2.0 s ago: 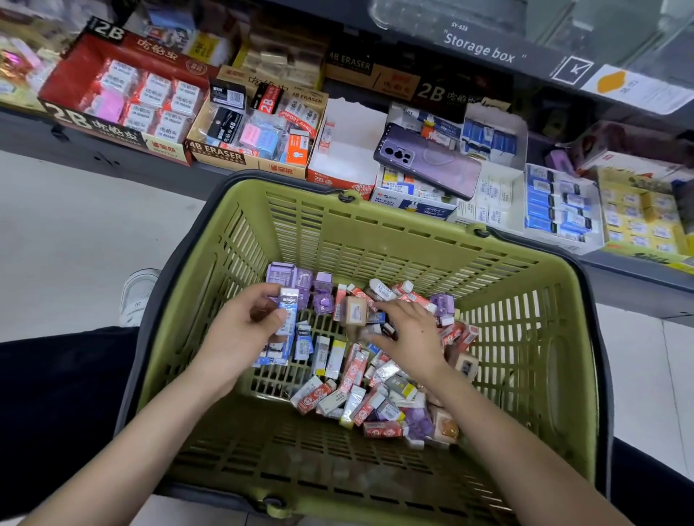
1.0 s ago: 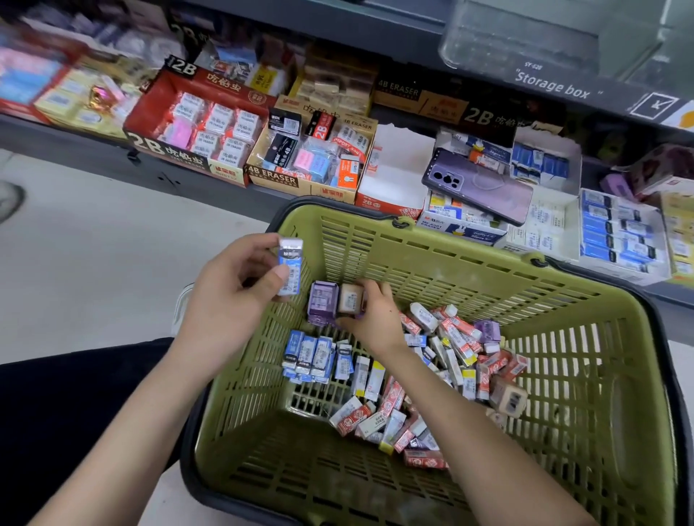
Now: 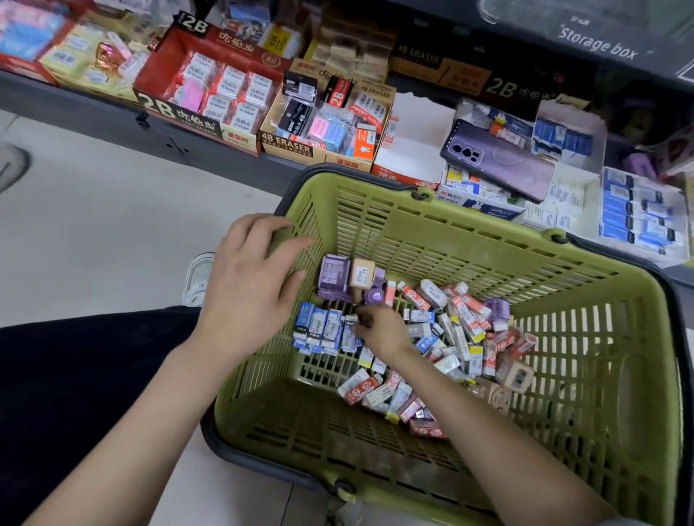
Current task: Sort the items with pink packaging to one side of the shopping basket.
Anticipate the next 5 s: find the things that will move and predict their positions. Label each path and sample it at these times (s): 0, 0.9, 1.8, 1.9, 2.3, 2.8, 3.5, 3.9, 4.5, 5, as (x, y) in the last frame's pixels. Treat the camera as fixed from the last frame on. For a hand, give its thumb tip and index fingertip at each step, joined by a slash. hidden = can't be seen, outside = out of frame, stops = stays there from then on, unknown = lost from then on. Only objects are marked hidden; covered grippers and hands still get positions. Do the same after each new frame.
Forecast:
blue eraser: hidden (419, 317) (429, 327) (429, 328) (433, 332) (314, 273) (342, 289) (310, 317) hidden hidden
blue eraser: (426, 344) hidden (468, 348) (471, 349) (477, 333) (349, 344) (347, 335) stops
left hand: (296, 269)/(302, 239) (403, 322)/(410, 310) (427, 324)/(417, 311) (421, 327)/(415, 312) (429, 328)/(422, 322) (303, 282)/(307, 267) (322, 295)/(326, 271) (283, 298)/(290, 268) (398, 322)/(405, 301) (425, 309)/(432, 286)
right hand: (353, 322)/(356, 306) (429, 335)/(434, 315) (473, 350)/(475, 337) (475, 352)/(480, 338) (475, 340)/(484, 334) (354, 341)/(359, 320) (343, 293)/(339, 281) (309, 310)/(318, 296) (488, 334)/(497, 318) (468, 328)/(482, 314)

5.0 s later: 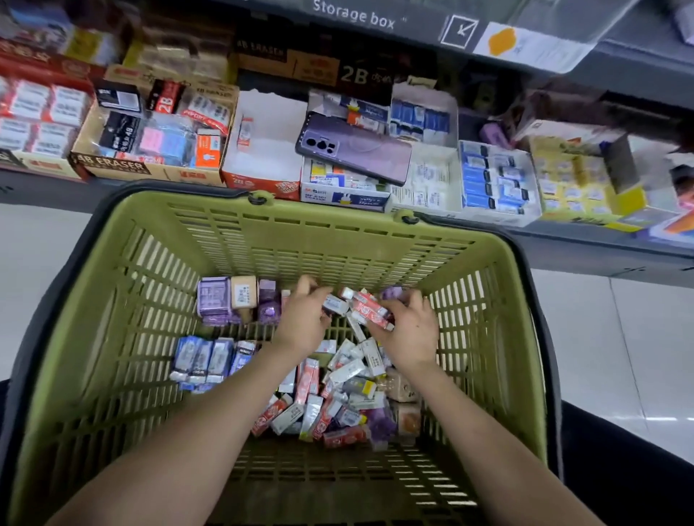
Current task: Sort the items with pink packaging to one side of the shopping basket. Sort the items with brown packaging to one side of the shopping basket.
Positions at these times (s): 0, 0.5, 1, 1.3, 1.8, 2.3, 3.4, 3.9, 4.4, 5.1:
pink and white eraser: (309, 306) (309, 306) (309, 306) (309, 306) (298, 301) (297, 299) hidden hidden hidden hidden
pink and white eraser: (371, 314) (379, 330) (306, 315) (266, 322) (247, 313) (252, 313) (322, 303) (322, 305) (317, 298) (315, 304)
pink and white eraser: hidden hidden (294, 331) (252, 343) (235, 337) (239, 337) (307, 296) stops
pink and white eraser: hidden hidden (330, 309) (333, 307) (308, 300) (307, 297) hidden hidden hidden hidden
pink and white eraser: hidden hidden (372, 302) (372, 302) (372, 302) (372, 302) hidden (368, 300) (369, 295) (330, 304)
left hand: (325, 312)/(329, 286) (334, 350)/(335, 334) (317, 331)/(309, 317) (272, 333)/(268, 316) (254, 327)/(250, 309) (258, 326)/(254, 309) (312, 309)/(305, 283) (310, 304)/(303, 286) (318, 308)/(308, 284) (303, 309)/(305, 279)
right hand: (369, 321)/(382, 304) (378, 346)/(387, 350) (308, 341)/(315, 338) (339, 314)/(337, 312) (282, 306)/(310, 305) (282, 299)/(318, 304) (329, 301)/(328, 314) (362, 307)/(375, 305) (372, 294)/(377, 305) (336, 306)/(334, 314)

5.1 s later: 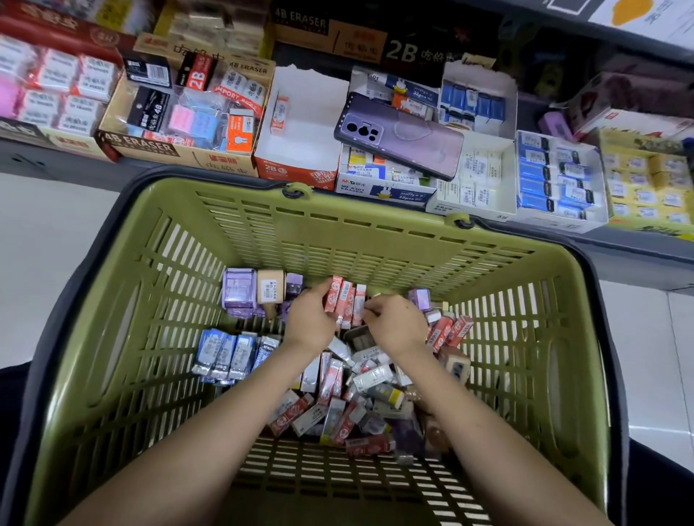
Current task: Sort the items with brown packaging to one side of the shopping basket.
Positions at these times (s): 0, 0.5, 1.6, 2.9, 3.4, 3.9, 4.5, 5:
tan bottle-shaped item with red cap: (455, 367) (455, 367) (455, 367) (404, 343) (232, 267) (244, 265) (243, 273) (243, 273)
tan bottle-shaped item with cartoon face: (431, 400) (431, 400) (431, 400) (431, 400) (431, 400) (431, 400) (426, 398) (444, 408)
dark brown box: (361, 339) (381, 375) (235, 275) (237, 288) stops
left hand: (330, 307)/(333, 275) (325, 348)/(327, 326) (112, 264)/(110, 209) (135, 286)/(143, 247) (137, 286)/(137, 236) (135, 284)/(139, 239) (342, 375)/(352, 348) (405, 413)/(409, 393)
right hand: (365, 306)/(361, 315) (379, 383)/(376, 356) (232, 276)/(248, 251) (401, 352)/(408, 323) (241, 287)/(246, 241) (249, 285)/(262, 242) (418, 417)/(425, 381) (439, 399)/(438, 374)

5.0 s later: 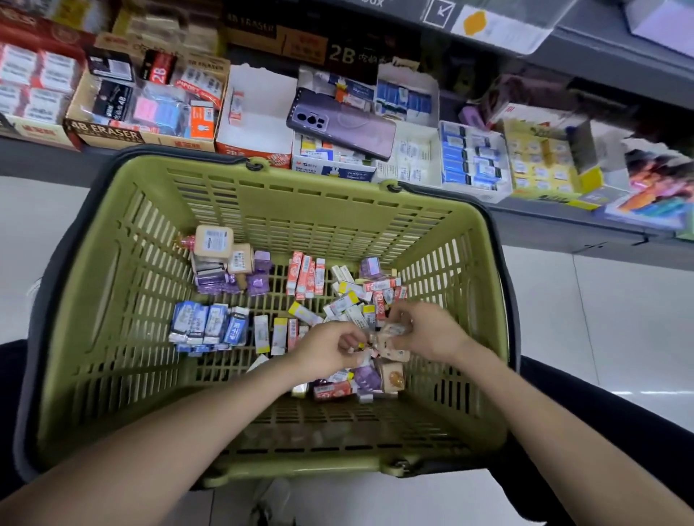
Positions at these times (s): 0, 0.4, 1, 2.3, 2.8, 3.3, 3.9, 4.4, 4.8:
tan bottle-shaped item with cartoon face: (393, 345) (438, 309) (425, 288) (263, 269) (267, 274) stops
tan bottle-shaped item with gold cap: (393, 376) (392, 372) (395, 352) (200, 267) (220, 278) (260, 254) (254, 255) stops
left hand: (363, 356)/(365, 341) (394, 386)/(401, 350) (402, 368)/(397, 339) (214, 282)/(197, 241) (234, 293)/(218, 254) (212, 274)/(215, 229) (210, 275)/(221, 237) (279, 337)/(290, 309) (301, 319)/(297, 290)
right hand: (390, 341)/(388, 322) (428, 318)/(428, 286) (415, 292)/(420, 262) (270, 268)/(275, 270) (246, 262)/(247, 260) (256, 265)/(273, 236) (262, 271)/(278, 239) (336, 366)/(337, 335) (379, 366)/(364, 345)

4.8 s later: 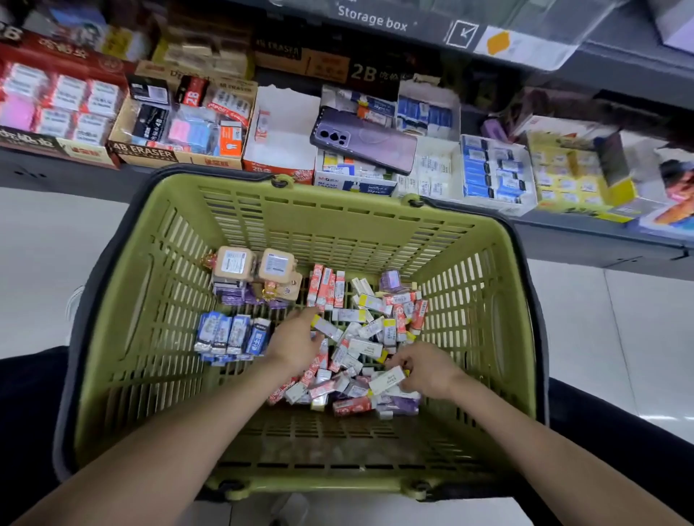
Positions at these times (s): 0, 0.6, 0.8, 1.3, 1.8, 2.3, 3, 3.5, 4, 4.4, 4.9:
pink and white eraser: (400, 322) (397, 315) (400, 326) (341, 282) hidden hidden hidden hidden hidden hidden hidden
pink and white eraser: hidden (322, 353) (322, 355) (320, 319) (353, 296) (341, 288) (341, 288) (341, 288) (341, 288) hidden hidden
pink and white eraser pair: hidden hidden hidden hidden hidden hidden hidden (328, 351) (339, 335) (314, 320) (307, 303)
pink and white eraser pair: hidden hidden hidden (418, 311) (418, 311) (418, 311) hidden hidden (381, 316) (347, 292) (320, 273)
left hand: (321, 331)/(317, 302) (326, 362)/(324, 331) (328, 367)/(322, 338) (331, 326)/(319, 306) (322, 310)/(319, 280) (319, 316)/(323, 287) (330, 349)/(326, 324) (332, 355)/(332, 334) (352, 320)/(350, 317) (325, 301)/(326, 301) (314, 299)/(310, 283)
right hand: (399, 382)/(384, 359) (384, 327)/(397, 325) (392, 339)/(401, 348) (329, 288)/(336, 297) (351, 288)/(353, 298) (359, 295)/(359, 287) (425, 318)/(410, 303) (427, 318)/(425, 317) (383, 323)/(383, 306) (338, 300)/(348, 316) (321, 267)/(321, 289)

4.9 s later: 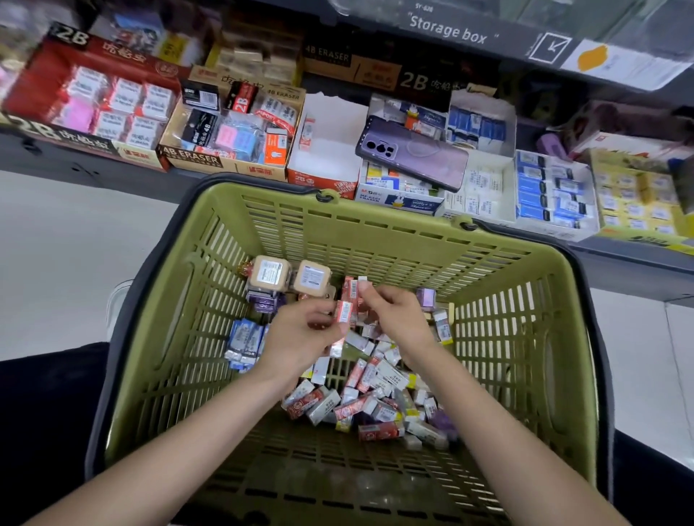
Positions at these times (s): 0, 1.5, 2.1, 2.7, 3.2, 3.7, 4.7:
pink and white eraser pair: (342, 322) (352, 300) stops
pink and white eraser pair: (357, 291) (368, 301) stops
bunch of pink and white erasers: hidden (332, 402) (369, 343) (351, 325) (318, 333) (320, 331) (322, 329)
pink and white eraser: hidden (370, 380) (395, 337) (376, 330) (354, 374) (380, 342) (378, 304)
left hand: (350, 320)/(348, 304) (344, 425)/(334, 394) (378, 344)/(365, 329) (365, 332)/(364, 317) (334, 335)/(333, 315) stops
right hand: (358, 284)/(356, 307) (372, 395)/(363, 364) (392, 336)/(392, 335) (395, 319)/(388, 319) (346, 353)/(372, 377) (378, 342)/(374, 351) (377, 295)/(388, 298)

